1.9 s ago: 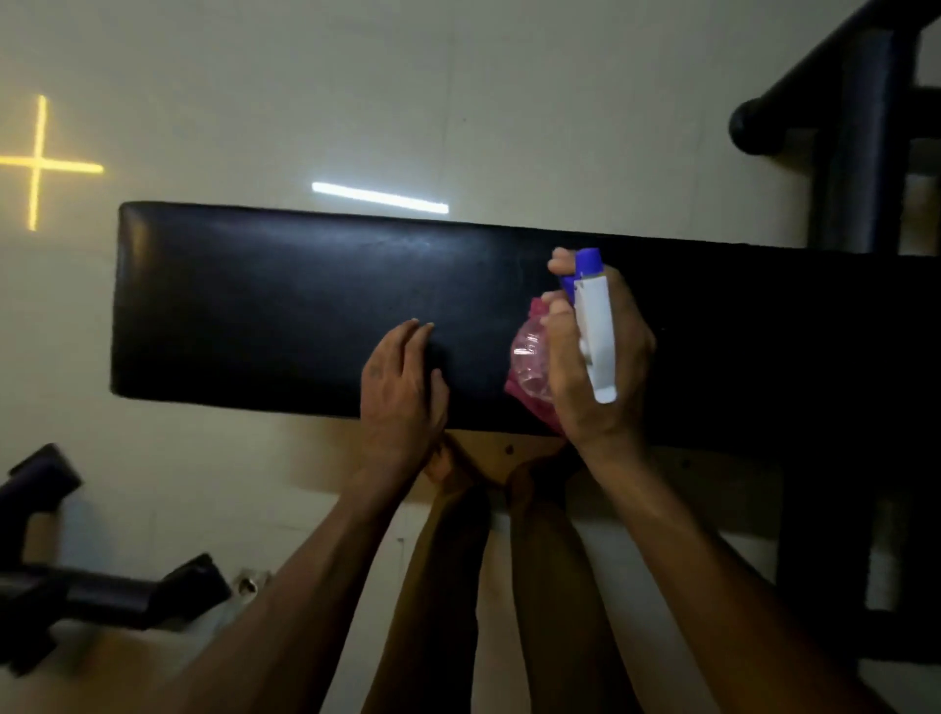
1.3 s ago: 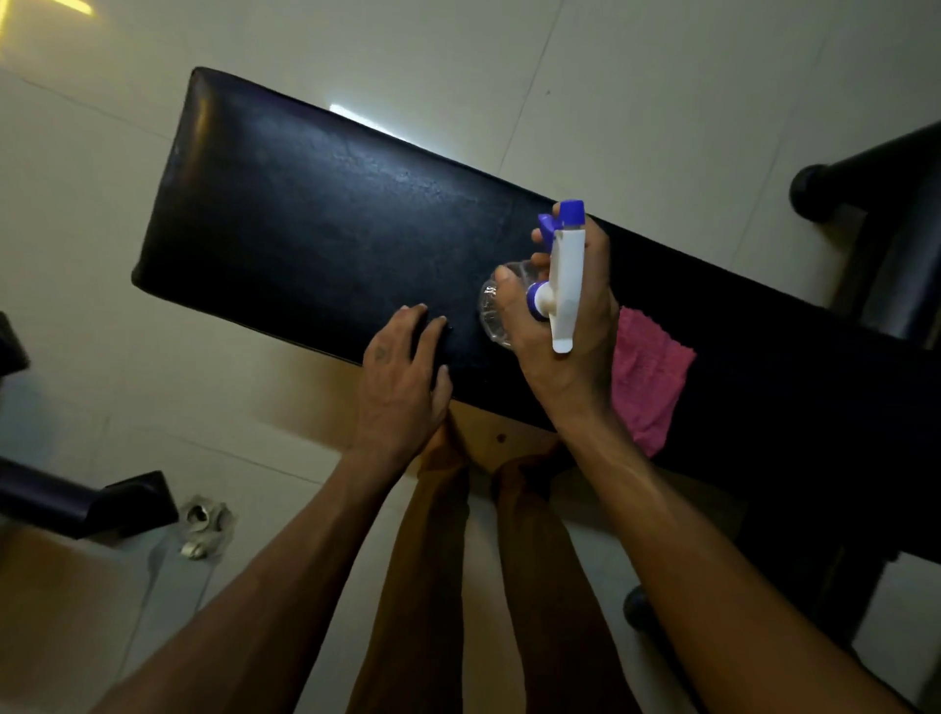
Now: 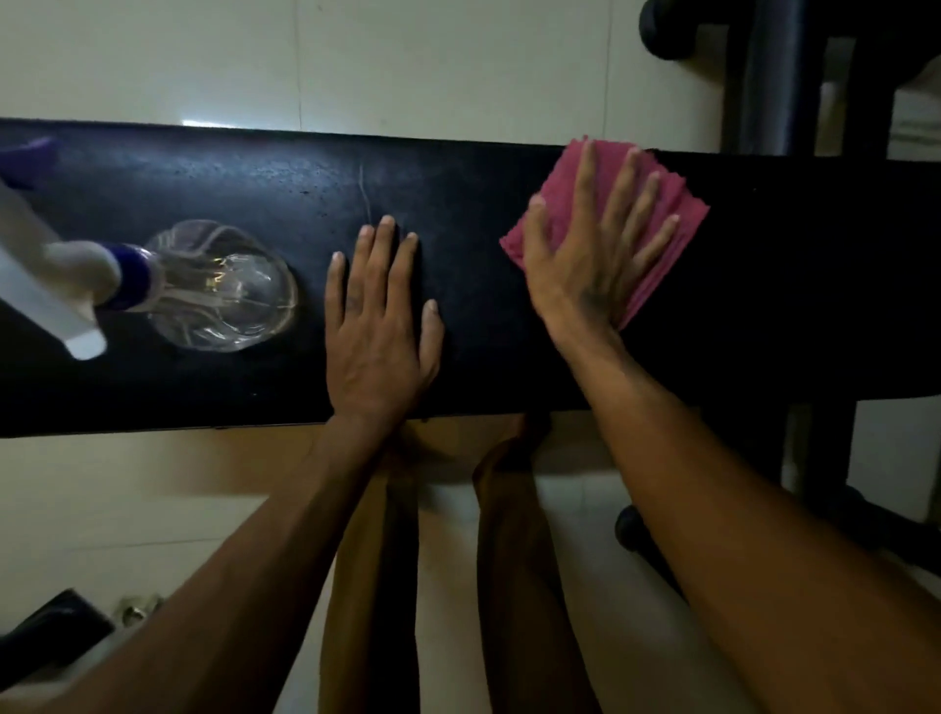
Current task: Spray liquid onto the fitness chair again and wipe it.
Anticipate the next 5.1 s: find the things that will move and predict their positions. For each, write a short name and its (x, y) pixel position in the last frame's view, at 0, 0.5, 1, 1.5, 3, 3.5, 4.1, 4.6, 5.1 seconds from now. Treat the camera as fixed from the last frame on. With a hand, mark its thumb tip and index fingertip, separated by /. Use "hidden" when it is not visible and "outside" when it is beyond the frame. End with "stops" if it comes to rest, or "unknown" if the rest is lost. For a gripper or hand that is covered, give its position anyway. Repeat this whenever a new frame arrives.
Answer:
pink towel: (604, 228) (562, 203) (821, 197) (898, 200) (827, 317) (867, 346) (827, 323) (737, 324) (645, 306)
left hand: (426, 298)/(399, 235) (426, 299)/(398, 231) (643, 297)/(632, 240) (728, 304)/(724, 247) (725, 300)/(724, 246) (732, 303)/(726, 248) (731, 286)/(725, 222) (802, 377)/(794, 309) (700, 331)/(675, 262)
right hand: (538, 202)/(599, 151) (518, 232)/(519, 166) (787, 180)/(803, 144) (862, 193)/(858, 151) (794, 335)/(800, 285) (845, 344)/(876, 314) (788, 321)/(824, 285) (866, 280)/(892, 231) (860, 283)/(904, 230)

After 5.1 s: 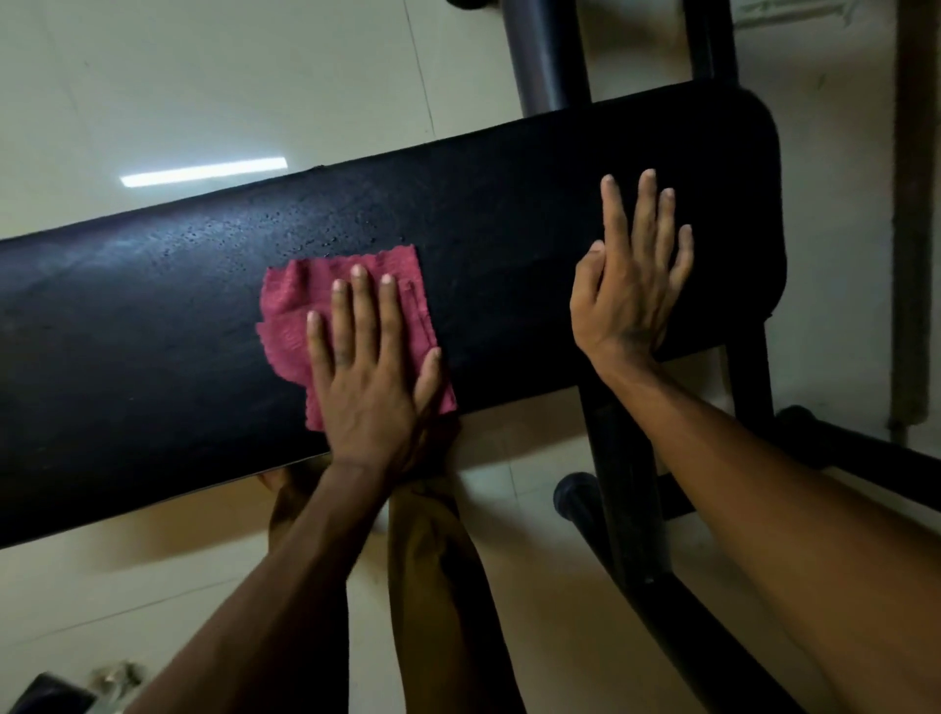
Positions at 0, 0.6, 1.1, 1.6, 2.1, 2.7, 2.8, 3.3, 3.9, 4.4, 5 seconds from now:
pink towel: (354, 336) (244, 316) (270, 313) (142, 340) (122, 354) (98, 432) (89, 437) (408, 402) (448, 390) (363, 358) (393, 314)
left hand: (430, 344)/(378, 280) (309, 317)/(241, 270) (329, 319)/(286, 260) (206, 342)/(171, 277) (172, 360)/(144, 299) (140, 439)/(97, 388) (123, 441)/(73, 401) (422, 458)/(440, 405) (414, 429)/(467, 385) (373, 382)/(338, 318) (395, 343)/(366, 281)
right hand: (601, 247)/(624, 180) (598, 250)/(621, 180) (431, 283)/(420, 218) (410, 287)/(420, 220) (358, 313)/(358, 243) (320, 335)/(314, 267) (318, 332)/(314, 265) (475, 303)/(472, 241) (550, 280)/(559, 216) (552, 275)/(560, 215) (607, 267)/(619, 217)

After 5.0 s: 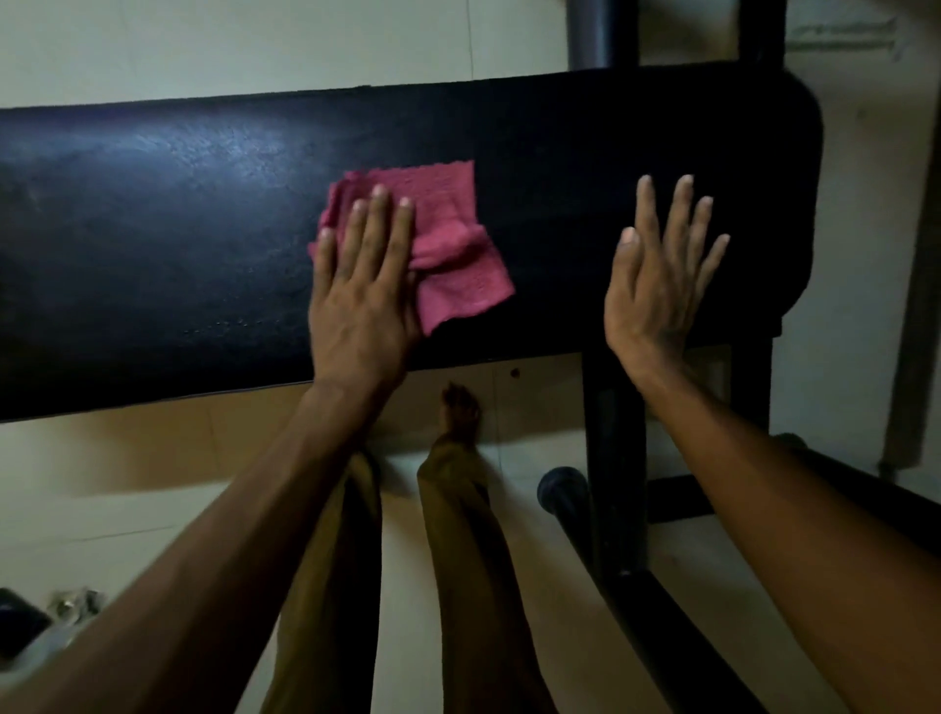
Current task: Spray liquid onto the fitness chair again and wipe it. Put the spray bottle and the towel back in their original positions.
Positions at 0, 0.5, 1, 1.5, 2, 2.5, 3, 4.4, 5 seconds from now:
pink towel: (416, 246) (552, 245) (303, 282) (312, 219) (179, 193) (99, 264) (47, 282) hidden hidden
left hand: (414, 275)/(395, 208) (527, 275)/(559, 203) (283, 301)/(264, 234) (155, 342)/(118, 280) (87, 419)/(54, 353) outside outside unknown
right hand: (636, 231)/(654, 184) (657, 226)/(675, 178) (349, 308)/(317, 240) (274, 202)/(310, 139) (144, 192)/(159, 120) (100, 289)/(188, 251) (69, 258)/(43, 178) unknown

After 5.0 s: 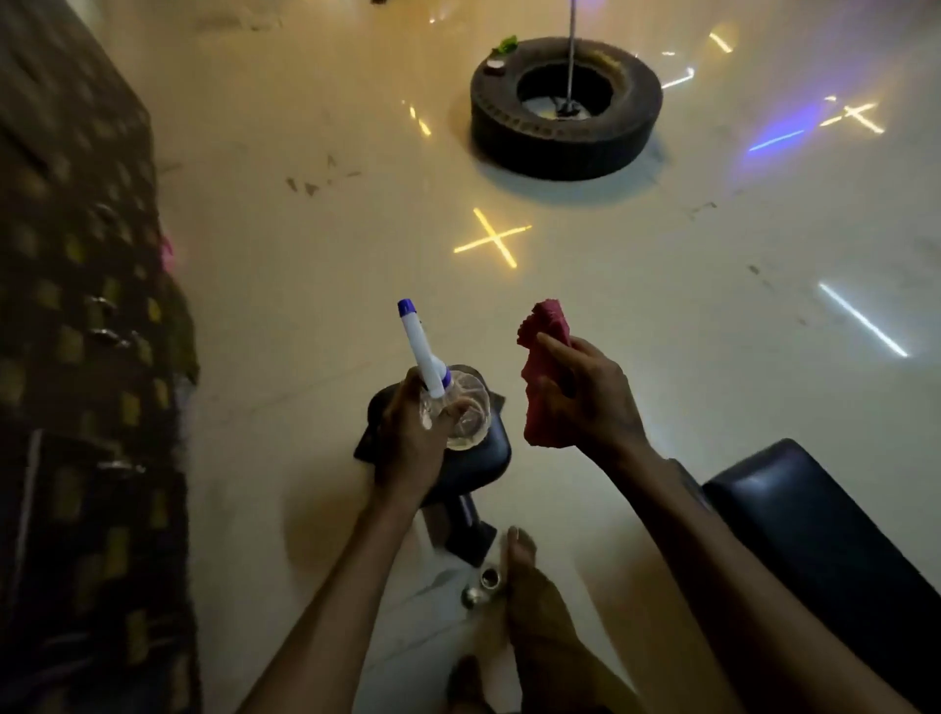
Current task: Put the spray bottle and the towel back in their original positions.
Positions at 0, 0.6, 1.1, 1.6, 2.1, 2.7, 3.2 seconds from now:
clear spray bottle with white and blue trigger head: (444, 387) (399, 414) (399, 424) (401, 430) stops
pink towel: (545, 371) (470, 391) (446, 410) (449, 408) (448, 411) stops
left hand: (455, 398)/(439, 371) (410, 418)/(393, 408) (409, 427)/(392, 421) (407, 436)/(392, 426) stops
right hand: (544, 384)/(541, 334) (466, 401)/(459, 374) (472, 420)/(459, 397) (463, 431)/(460, 405) (454, 456)/(445, 441) (446, 416)/(441, 403) (461, 404)/(450, 399)

